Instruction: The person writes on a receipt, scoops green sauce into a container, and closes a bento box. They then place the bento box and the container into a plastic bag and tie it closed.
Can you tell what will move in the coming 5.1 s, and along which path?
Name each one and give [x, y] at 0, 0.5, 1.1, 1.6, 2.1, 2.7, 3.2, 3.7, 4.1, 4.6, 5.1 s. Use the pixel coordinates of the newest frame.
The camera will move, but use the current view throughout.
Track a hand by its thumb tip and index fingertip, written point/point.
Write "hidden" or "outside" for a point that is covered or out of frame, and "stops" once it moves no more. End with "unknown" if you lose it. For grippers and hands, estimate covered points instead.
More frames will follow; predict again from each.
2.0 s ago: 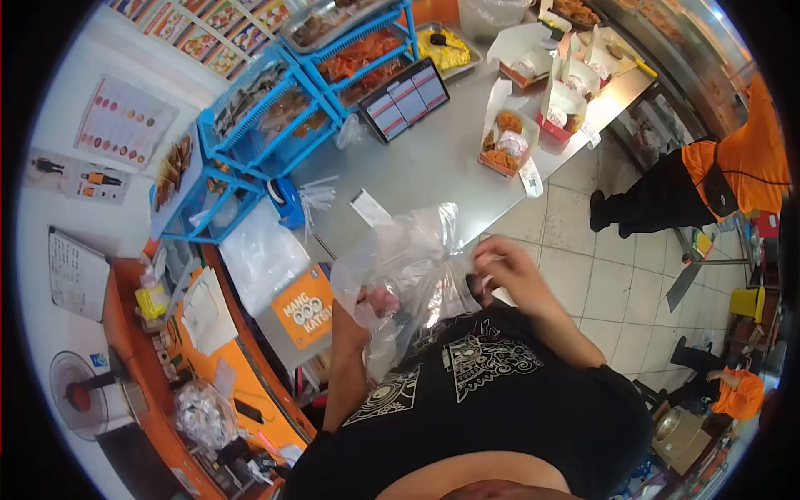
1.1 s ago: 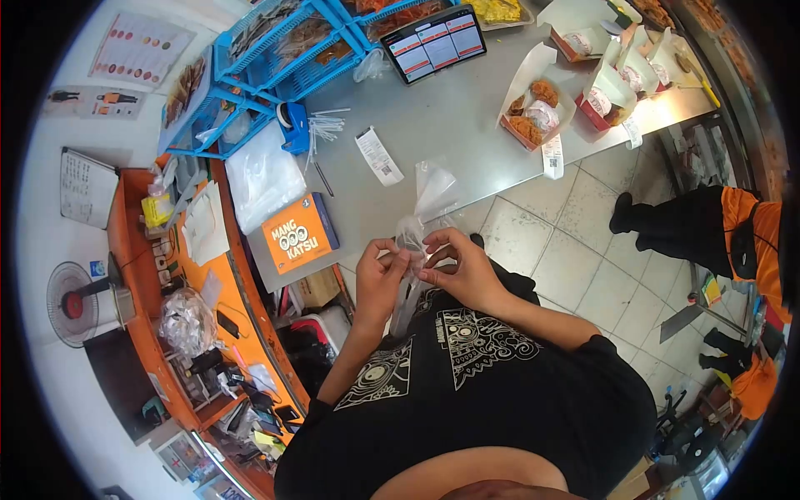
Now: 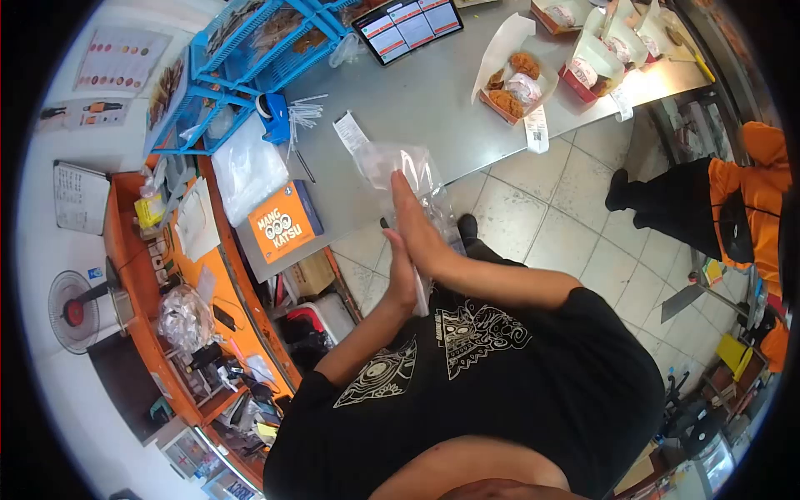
clear plastic bag: [406, 200] [388, 192] [387, 213] [388, 210] [432, 185] [353, 186] [287, 212] [282, 225] [259, 247] [264, 210] [235, 240]
orange Mang Katsu bento box: [282, 222] [282, 222] [282, 222] [282, 222] [282, 222] [282, 222] [282, 222] [282, 222] [282, 222] [283, 224] [300, 231]
left hand: [371, 224]/[390, 196] [384, 228]/[407, 205] [341, 229]/[342, 230] [349, 210]/[345, 212] [396, 260]/[391, 242] [305, 240]/[319, 244] [230, 231]/[237, 215] [253, 287]/[237, 270] [240, 259]/[234, 249] [256, 254]/[251, 246] [218, 248]/[218, 234]
right hand: [394, 222]/[391, 182] [396, 200]/[396, 165] [440, 171]/[438, 171] [424, 155]/[421, 157] [474, 95]/[468, 91] [395, 139]/[399, 133] [348, 170]/[345, 140] [295, 153]/[277, 155] [279, 200]/[265, 182] [307, 226]/[318, 199] [252, 241]/[248, 234]

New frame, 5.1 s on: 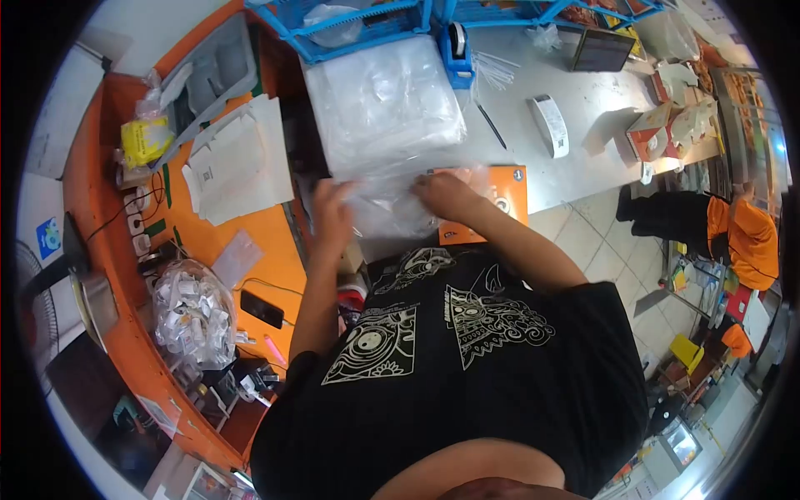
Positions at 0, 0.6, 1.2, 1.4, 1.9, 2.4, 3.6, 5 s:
clear plastic bag: [390, 200] [386, 183] [409, 186] [418, 188] [395, 199] [384, 200] [422, 176] [420, 197]
orange Mang Katsu bento box: [484, 203] [484, 203] [492, 217] [533, 227] [483, 231] [459, 176] [419, 180] [424, 208]
left hand: [344, 208]/[355, 184] [377, 229]/[367, 205] [424, 214]/[433, 165] [437, 209]/[440, 162] [373, 224]/[362, 189] [360, 212]/[355, 162] [413, 226]/[411, 207] [396, 174]/[418, 169]
right hand: [426, 205]/[411, 194] [429, 194]/[420, 178] [518, 226]/[525, 223] [557, 252]/[552, 241] [540, 213]/[524, 208] [505, 174]/[496, 175] [452, 184]/[472, 161] [452, 163]/[444, 147]

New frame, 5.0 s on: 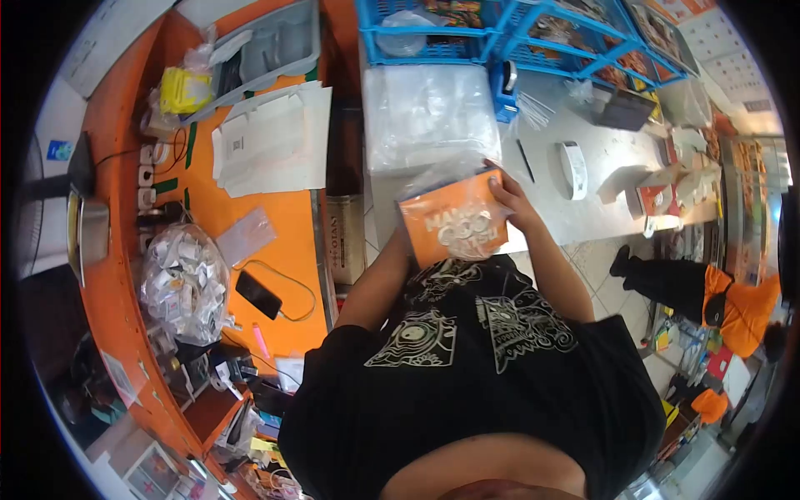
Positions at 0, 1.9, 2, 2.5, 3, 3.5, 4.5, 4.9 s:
clear plastic bag: [452, 210] [507, 186] [516, 186] [509, 190] [572, 185] [555, 185] [526, 154] [541, 189]
orange Mang Katsu bento box: [456, 220] [463, 185] [469, 183] [472, 192] [512, 181] stops
plastic-wrapped cutlery: hidden hidden hidden hidden hidden hidden [420, 53] [529, 200]
left hand: [435, 184]/[452, 185] [505, 239]/[500, 221] [494, 219]/[500, 217] [469, 190]/[464, 186] [536, 198]/[531, 199] [489, 167]/[495, 131] [424, 62]/[437, 50] [538, 203]/[532, 196]
right hand: [492, 182]/[484, 168] [523, 165]/[516, 169] [533, 163]/[527, 168] [530, 172]/[533, 165] [588, 177]/[576, 146] [591, 217]/[573, 167] [491, 195]/[492, 135] [584, 218]/[585, 213]

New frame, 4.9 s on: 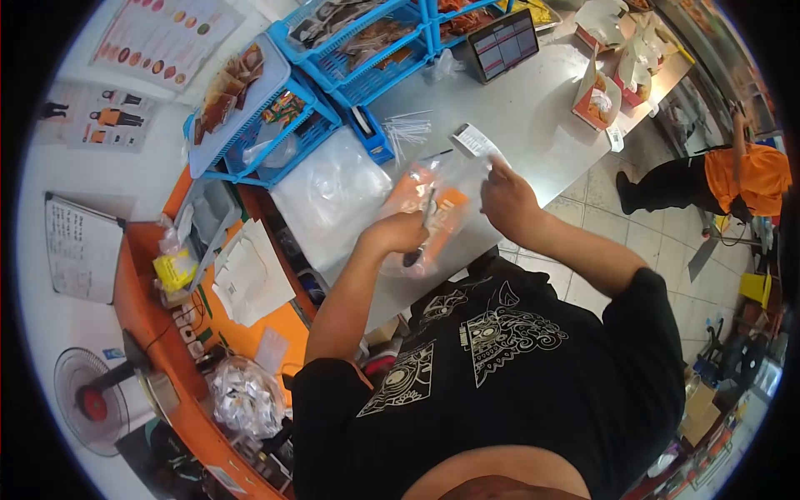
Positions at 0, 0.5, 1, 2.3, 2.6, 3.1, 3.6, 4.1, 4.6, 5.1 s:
clear plastic bag: [428, 212] [439, 216] [430, 215] [480, 214] [453, 205] [425, 235] [408, 235] [385, 203] [459, 199] [426, 240]
orange Mang Katsu bento box: [425, 210] [425, 210] [428, 221] [476, 231] [464, 221] [438, 220] [429, 228] [430, 222] [441, 166] [432, 231]
plastic-wrapped cutlery: [421, 230] [430, 213] hidden hidden [492, 234] [460, 228] [437, 223] hidden hidden hidden
left hand: [427, 229]/[428, 221] [421, 224]/[420, 220] [408, 242]/[404, 237] [449, 233]/[418, 219] [364, 187]/[389, 185] [346, 253]/[347, 194] [427, 275]/[442, 265] [423, 184]/[425, 176] [433, 167]/[431, 163] [422, 246]/[421, 241]
right hand: [494, 205]/[495, 197] [489, 203]/[482, 193] [474, 135]/[461, 145] [463, 180]/[455, 177] [484, 259]/[507, 183] [424, 239]/[417, 224] [354, 278]/[341, 246] [460, 266]/[482, 207] [477, 139]/[484, 112] [408, 141]/[407, 138]

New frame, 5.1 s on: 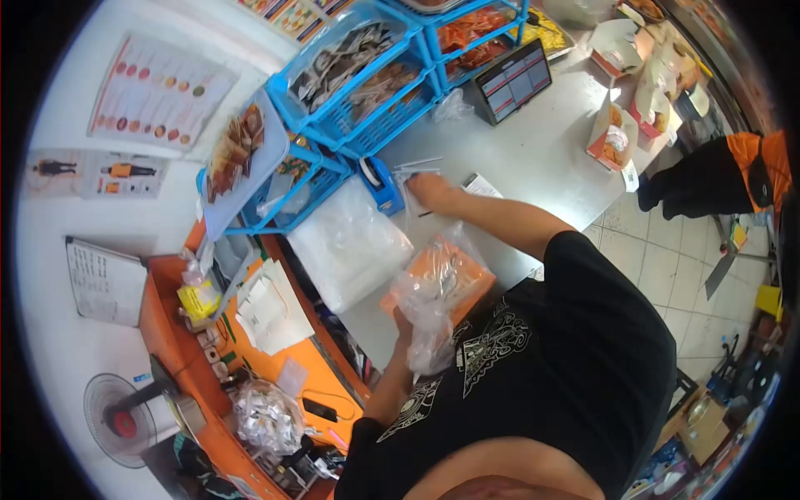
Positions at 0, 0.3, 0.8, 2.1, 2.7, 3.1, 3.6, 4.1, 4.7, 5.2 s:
clear plastic bag: [434, 294] [455, 270] [452, 283] [443, 276] [436, 270] [430, 240] [433, 249] [432, 250] [431, 247] [418, 263]
orange Mang Katsu bento box: [440, 282] [451, 266] [450, 270] [456, 253] stops
plastic-wrapped cutlery: hidden hidden hidden hidden hidden hidden [466, 238] [466, 238] [466, 238] [463, 254]
thin white cable tie: hidden hidden [413, 172] [452, 239] [445, 251] [441, 259] [437, 268] [434, 268] [426, 274] [437, 258]
left hand: [430, 300]/[430, 294] [449, 299]/[444, 290] [441, 301]/[441, 284] [442, 287]/[441, 278] [443, 282]/[440, 273] [426, 264]/[423, 250] [433, 264]/[434, 265] [433, 268]/[433, 269] [430, 272]/[434, 266] [436, 277]/[431, 266]
right hand: [417, 194]/[416, 190] [420, 185]/[418, 180] [423, 174]/[423, 172] [456, 232]/[456, 227] [446, 262]/[443, 257] [451, 270]/[448, 266] [450, 274]/[440, 270] [451, 273]/[440, 271] [452, 280]/[434, 278] [443, 247]/[443, 248]

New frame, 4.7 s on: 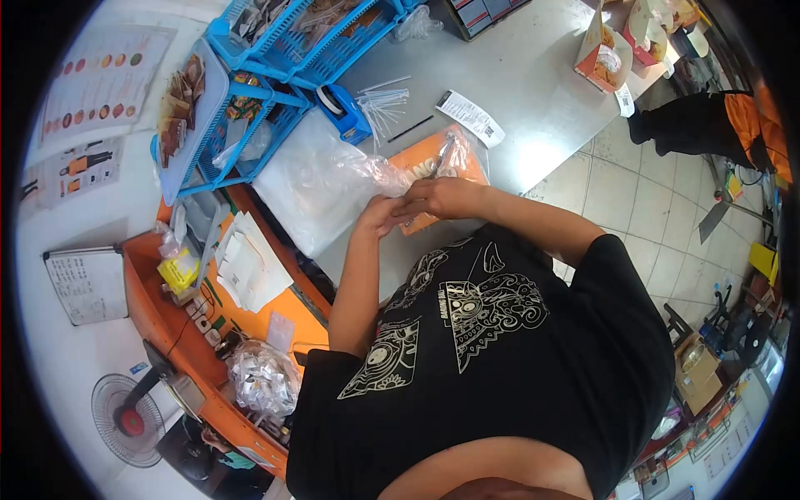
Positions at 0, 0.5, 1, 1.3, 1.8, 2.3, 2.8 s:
clear plastic bag: [406, 175] [393, 193] [398, 197] [385, 198] [388, 226] stops
orange Mang Katsu bento box: [435, 177] [435, 177] [420, 196] [410, 221] stops
white paper receipt: [471, 119] [471, 119] [438, 122] [400, 180] [406, 227] [401, 216] [403, 214]
plastic-wrapped cutlery: [444, 157] [440, 176] [437, 195] hidden hidden hidden hidden
thin white cable tie: [400, 204] [410, 184] hidden hidden hidden hidden hidden
piece of clear tape: hidden hidden hidden hidden hidden [360, 142] [328, 206]
left hand: [405, 201]/[410, 194] [412, 206]/[406, 194] [380, 207]/[378, 201] [418, 236]/[414, 235] [407, 229]/[382, 214] [420, 226]/[377, 214] [416, 225]/[382, 214]
right hand: [429, 208]/[409, 208] [416, 172]/[416, 172] [439, 113]/[436, 103] [414, 192]/[395, 182] [373, 143]/[372, 139] [356, 137]/[359, 146] [352, 198]/[327, 203]

